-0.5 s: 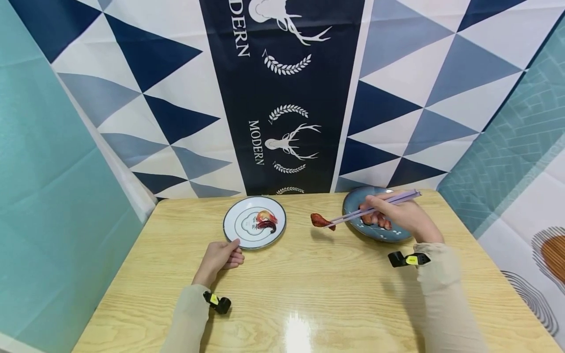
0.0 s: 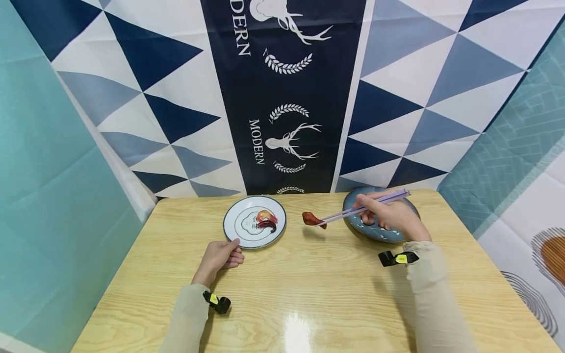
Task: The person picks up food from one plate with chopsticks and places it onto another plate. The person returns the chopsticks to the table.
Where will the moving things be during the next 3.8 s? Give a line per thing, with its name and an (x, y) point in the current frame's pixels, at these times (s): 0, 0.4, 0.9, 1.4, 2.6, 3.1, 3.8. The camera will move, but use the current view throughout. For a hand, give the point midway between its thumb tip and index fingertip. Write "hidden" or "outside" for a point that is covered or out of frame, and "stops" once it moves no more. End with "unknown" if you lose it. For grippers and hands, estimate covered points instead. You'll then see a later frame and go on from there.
purple chopsticks: (364, 209) (358, 209) (350, 209) (343, 211) (322, 213) (316, 214) (307, 216)
brown chicken drumstick: (312, 220) (307, 219) (302, 220) (296, 224) (279, 228) (275, 226) (268, 228)
right hand: (367, 204) (360, 204) (353, 205) (344, 207) (324, 210) (318, 210) (309, 214)

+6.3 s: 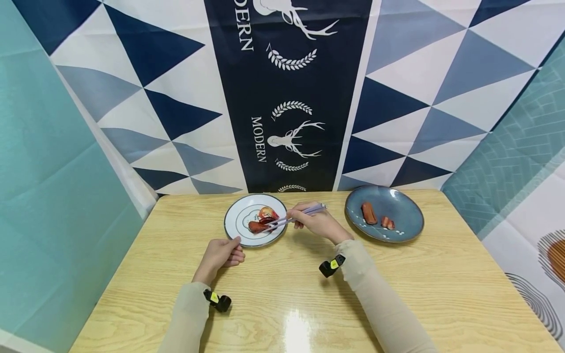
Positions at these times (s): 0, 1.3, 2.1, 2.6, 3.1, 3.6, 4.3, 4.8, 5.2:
purple chopsticks: (295, 217) (294, 215) (297, 216) (303, 216) (313, 215) (330, 214) (359, 212) (381, 212) (389, 214)
right hand: (298, 216) (296, 216) (299, 215) (306, 212) (317, 210) (333, 207) (365, 204) (385, 202) (395, 206)

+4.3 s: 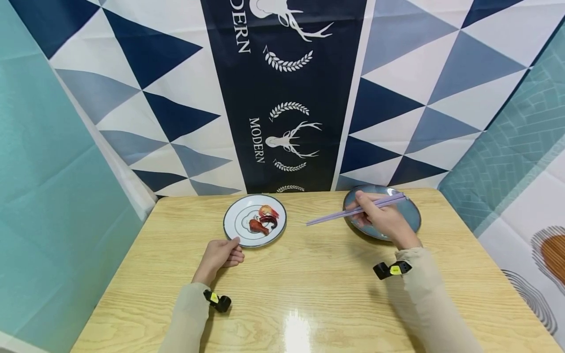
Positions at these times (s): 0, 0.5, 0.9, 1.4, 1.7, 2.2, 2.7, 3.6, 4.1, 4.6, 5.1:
purple chopsticks: (356, 211) (378, 210) (386, 212) (402, 216) (414, 215) (435, 213) (444, 216) (440, 224) (434, 221) (436, 220) (439, 220)
right hand: (362, 203) (381, 200) (392, 204) (406, 208) (417, 209) (436, 207) (444, 212) (438, 221) (434, 217) (436, 215) (438, 214)

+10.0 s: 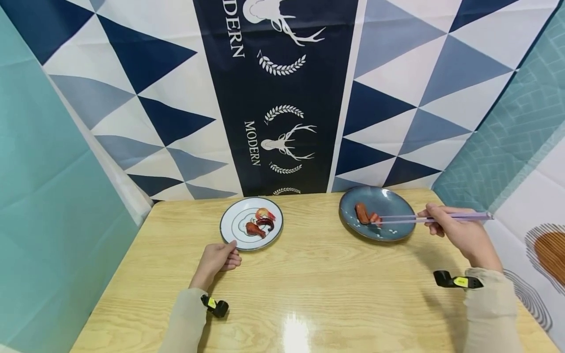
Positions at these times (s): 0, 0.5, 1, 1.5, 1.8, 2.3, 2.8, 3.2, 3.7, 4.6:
purple chopsticks: (433, 219) (431, 218) (421, 219) (417, 219) (417, 218) (410, 218) (406, 218) (400, 216) (392, 215) (383, 208)
striped pork belly piece: (375, 220) (374, 220) (366, 221) (361, 223) (360, 223) (354, 222) (351, 223) (347, 224) (343, 224) (334, 219)
right hand: (431, 213) (430, 213) (421, 214) (418, 214) (417, 213) (410, 212) (407, 212) (401, 211) (397, 209) (385, 204)

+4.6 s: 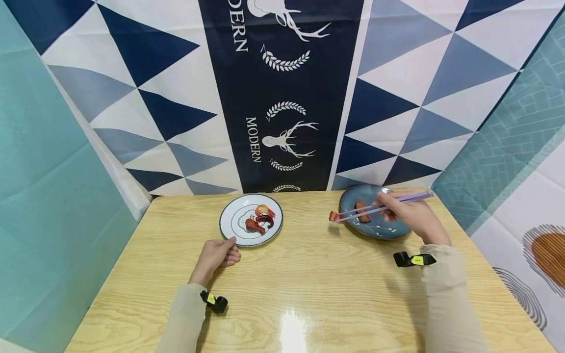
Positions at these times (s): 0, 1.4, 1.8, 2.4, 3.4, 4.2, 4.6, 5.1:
purple chopsticks: (384, 207) (354, 203) (349, 203) (336, 207) (317, 203) (294, 201) (284, 202) (280, 197)
striped pork belly piece: (335, 217) (311, 218) (306, 218) (296, 223) (282, 222) (264, 221) (257, 218) (254, 210)
right hand: (386, 203) (357, 199) (351, 199) (338, 202) (319, 200) (294, 199) (283, 197) (280, 194)

